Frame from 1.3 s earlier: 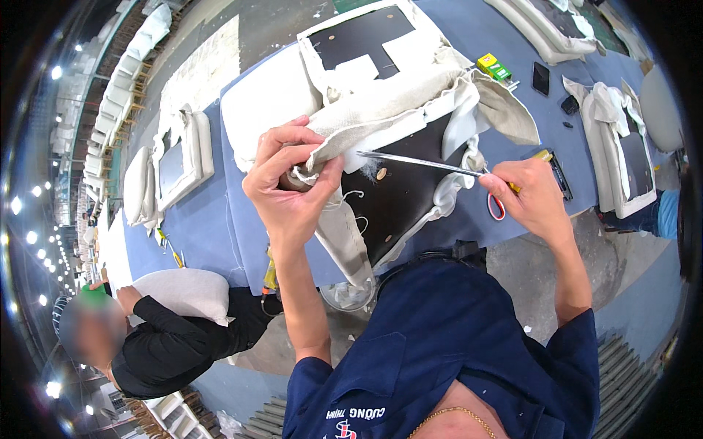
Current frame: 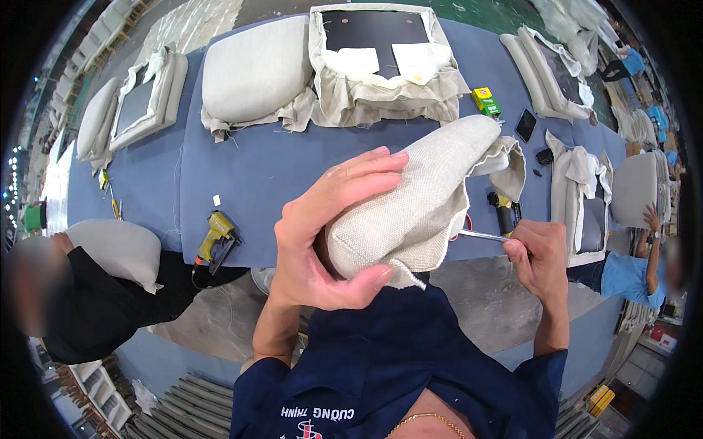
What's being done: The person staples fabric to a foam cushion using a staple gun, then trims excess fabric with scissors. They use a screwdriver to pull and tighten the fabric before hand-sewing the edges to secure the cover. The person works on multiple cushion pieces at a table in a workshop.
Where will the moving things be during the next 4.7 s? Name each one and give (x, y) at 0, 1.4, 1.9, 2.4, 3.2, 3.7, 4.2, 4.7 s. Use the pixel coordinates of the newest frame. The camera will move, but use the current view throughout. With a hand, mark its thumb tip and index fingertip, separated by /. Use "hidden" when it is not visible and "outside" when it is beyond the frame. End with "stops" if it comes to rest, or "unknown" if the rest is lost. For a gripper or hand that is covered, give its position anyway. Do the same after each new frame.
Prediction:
beige fabric-covered seat cushion: (406, 203) (417, 224) (467, 230) (496, 245) (424, 171) (323, 202) (401, 143) (418, 215)
yellow-handled screwdriver: (500, 238) hidden (547, 329) (552, 326) (495, 237) (480, 199) stops
left hand: (382, 269)/(393, 180) (445, 309)/(455, 218) (492, 343)/(517, 257) (524, 343)/(548, 270) (389, 204)/(281, 127) (209, 258)/(165, 236) (361, 174)/(252, 144) (367, 197)/(383, 153)
right hand: (497, 243)/(518, 248) (501, 274)/(517, 270) (542, 328)/(556, 331) (548, 326)/(555, 328) (489, 241)/(487, 243) (444, 168)/(448, 164) (462, 173)/(459, 168) (582, 127)/(577, 122)

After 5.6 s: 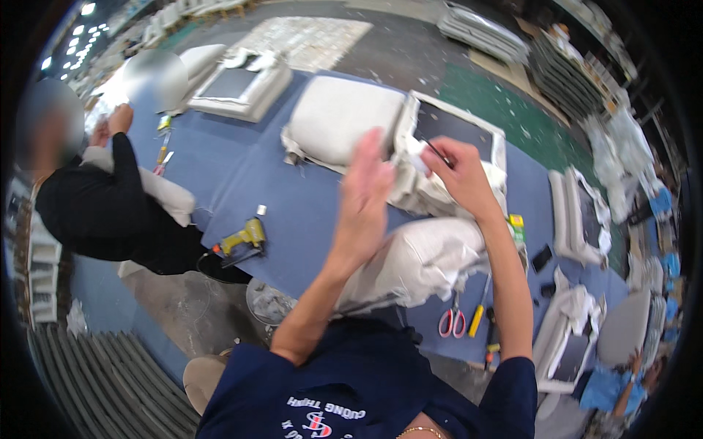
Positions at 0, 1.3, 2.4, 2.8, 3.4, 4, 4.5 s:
beige fabric-covered seat cushion: (415, 263) (432, 242) (439, 246) (442, 244) (452, 246) (464, 250) (490, 281)
thin dark metal tucking tool: (439, 155) (532, 214) (463, 252) (439, 252) (449, 261) (478, 308) (482, 332)
left hand: (390, 170)/(383, 137) (419, 179)/(421, 188) (413, 203)/(416, 197) (414, 206)/(414, 203) (423, 230)/(424, 225) (465, 287)/(467, 274) (496, 309)/(530, 263)
right hand: (425, 156)/(426, 159) (491, 196)/(506, 175) (457, 264)/(460, 240) (439, 265)/(440, 244) (448, 279)/(444, 268) (466, 299)/(466, 288) (476, 328)/(478, 325)

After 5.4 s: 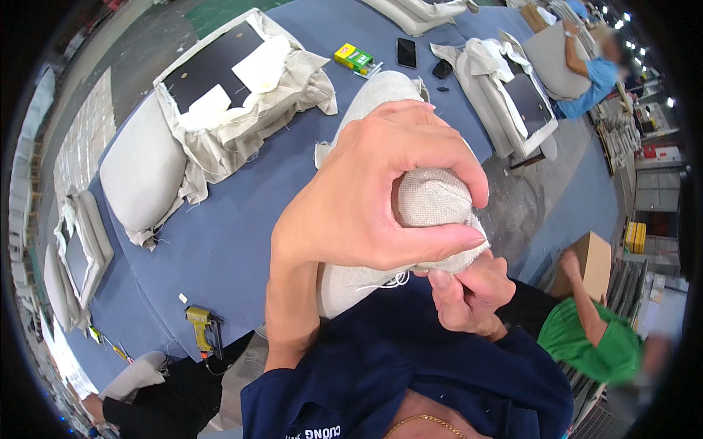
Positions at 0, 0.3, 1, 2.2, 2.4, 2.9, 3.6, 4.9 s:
beige fabric-covered seat cushion: (395, 198) (406, 201) (416, 202) (419, 209) (423, 212) (424, 220) (404, 207) (240, 215)
left hand: (448, 236)/(466, 199) (460, 223)/(473, 193) (480, 214)/(488, 192) (462, 246)/(494, 212) (462, 247)/(497, 217) (458, 255)/(498, 224) (469, 249)/(495, 215) (189, 186)/(157, 168)
right hand: (431, 269)/(432, 276) (443, 262)/(439, 265) (465, 256)/(465, 259) (478, 274)/(480, 273) (482, 274)/(484, 273) (493, 275)/(490, 273) (501, 276)/(495, 271) (383, 187)/(377, 190)

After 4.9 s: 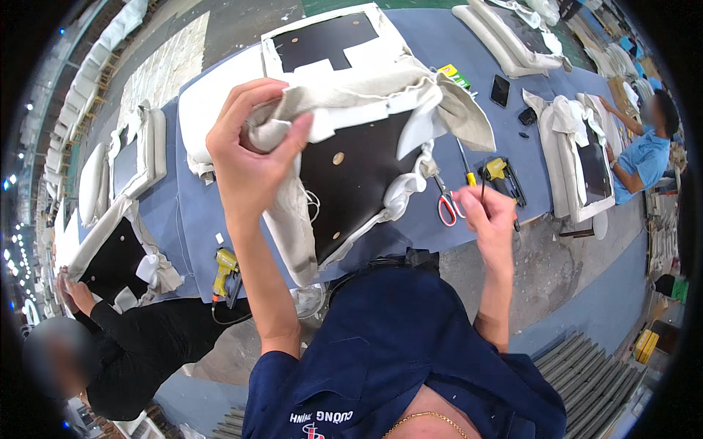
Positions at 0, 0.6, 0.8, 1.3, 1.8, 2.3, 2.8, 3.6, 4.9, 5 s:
beige fabric-covered seat cushion: (346, 165) (358, 165) (352, 163) (345, 162) (371, 154) (389, 152) (401, 176) (332, 102) (368, 169) (368, 177)
thin dark metal tucking tool: (483, 187) (438, 117) (439, 96) (453, 135) hidden hidden hidden (390, 63) (480, 97) (469, 113)
wad of white fiber stuffing: hidden hidden hidden hidden hidden hidden hidden hidden (393, 85) (377, 109)
left hand: (309, 123)/(289, 94) (309, 112)/(297, 106) (300, 104)/(288, 104) (280, 93)/(263, 104) (284, 91)/(270, 100) (349, 181)/(337, 169) (443, 263)/(438, 239) (344, 146)/(330, 134) (345, 131)/(334, 124) (345, 128)/(330, 119)
right hand: (460, 196)/(452, 198) (425, 114)/(435, 103) (430, 97)/(433, 90) (440, 137)/(440, 139) (402, 196)/(406, 194) (426, 207)/(422, 211) (505, 46)/(493, 49) (400, 67)/(405, 65) (409, 94)/(396, 93) (397, 114)/(384, 103)

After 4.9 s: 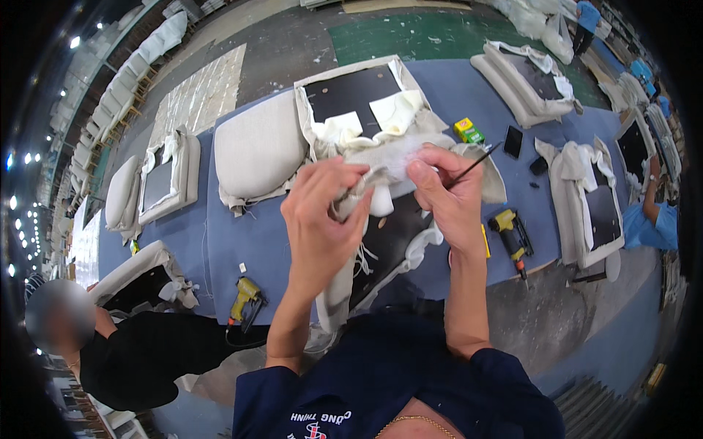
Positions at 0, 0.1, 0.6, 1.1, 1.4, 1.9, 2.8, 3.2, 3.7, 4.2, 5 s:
beige fabric-covered seat cushion: (379, 225) (379, 231) (380, 249) (385, 238) (384, 231) (379, 231) (393, 256) (407, 277) (435, 281) (451, 287) (451, 283)
thin dark metal tucking tool: (472, 166) (462, 180) (425, 169) (418, 201) (406, 206) (397, 213) (450, 261) hidden hidden hidden hidden
wad of white fiber stuffing: (402, 157) (388, 177) (381, 187) (383, 191) (375, 198) hidden hidden hidden hidden hidden hidden
left hand: (363, 192)/(354, 187) (363, 190)/(351, 183) (363, 197)/(352, 185) (356, 202)/(345, 192) (353, 209)/(346, 197) (363, 221)/(358, 213) (374, 302)/(383, 249) (417, 343)/(425, 294) (455, 378)/(480, 326) (470, 383)/(492, 340) (459, 380)/(475, 334)
right hand: (414, 166)/(405, 163) (403, 182)/(395, 172) (380, 195)/(400, 179) (435, 212)/(434, 202) (417, 216)/(424, 214) (401, 220)/(406, 217) (426, 264)/(438, 262) (444, 305)/(464, 294) (493, 347)/(500, 338) (494, 358)/(502, 349) (483, 359)/(500, 342)

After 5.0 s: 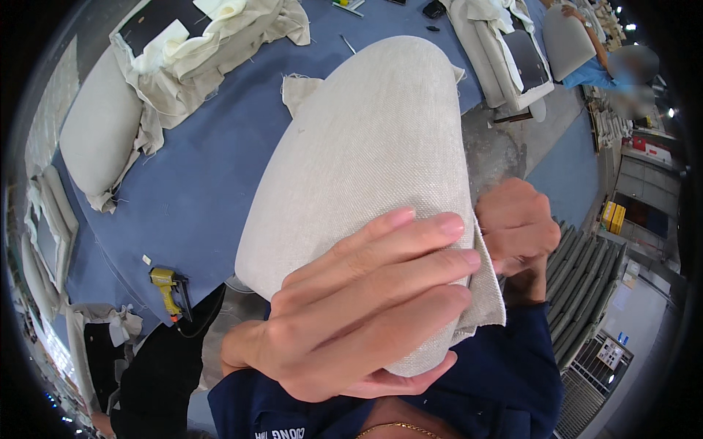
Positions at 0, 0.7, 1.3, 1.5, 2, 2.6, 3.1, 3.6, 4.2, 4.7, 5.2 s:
beige fabric-covered seat cushion: (368, 192) (387, 193) (409, 190) (404, 192) (405, 193) (383, 125) (293, 126) (346, 91) (402, 103) (443, 108) (458, 122)
thin dark metal tucking tool: hidden hidden hidden hidden hidden (464, 180) (393, 116) (446, 154) (472, 189) hidden hidden
left hand: (442, 344)/(451, 292) (454, 345)/(464, 296) (448, 331)/(472, 270) (447, 326)/(468, 259) (451, 319)/(468, 250) (410, 218)/(408, 132) (333, 19)/outside (426, 124)/(450, 28) (487, 143)/(513, 79) (487, 183)/(529, 131) (490, 202)/(524, 155)
right hand: (463, 293)/(476, 251) (470, 297)/(466, 264) (462, 292)/(471, 258) (465, 286)/(474, 255) (470, 285)/(477, 253) (455, 189)/(465, 189) (408, 135)/(419, 134) (435, 157)/(442, 159) (435, 173)/(437, 175) (451, 208)/(457, 211) (454, 226)/(457, 232)

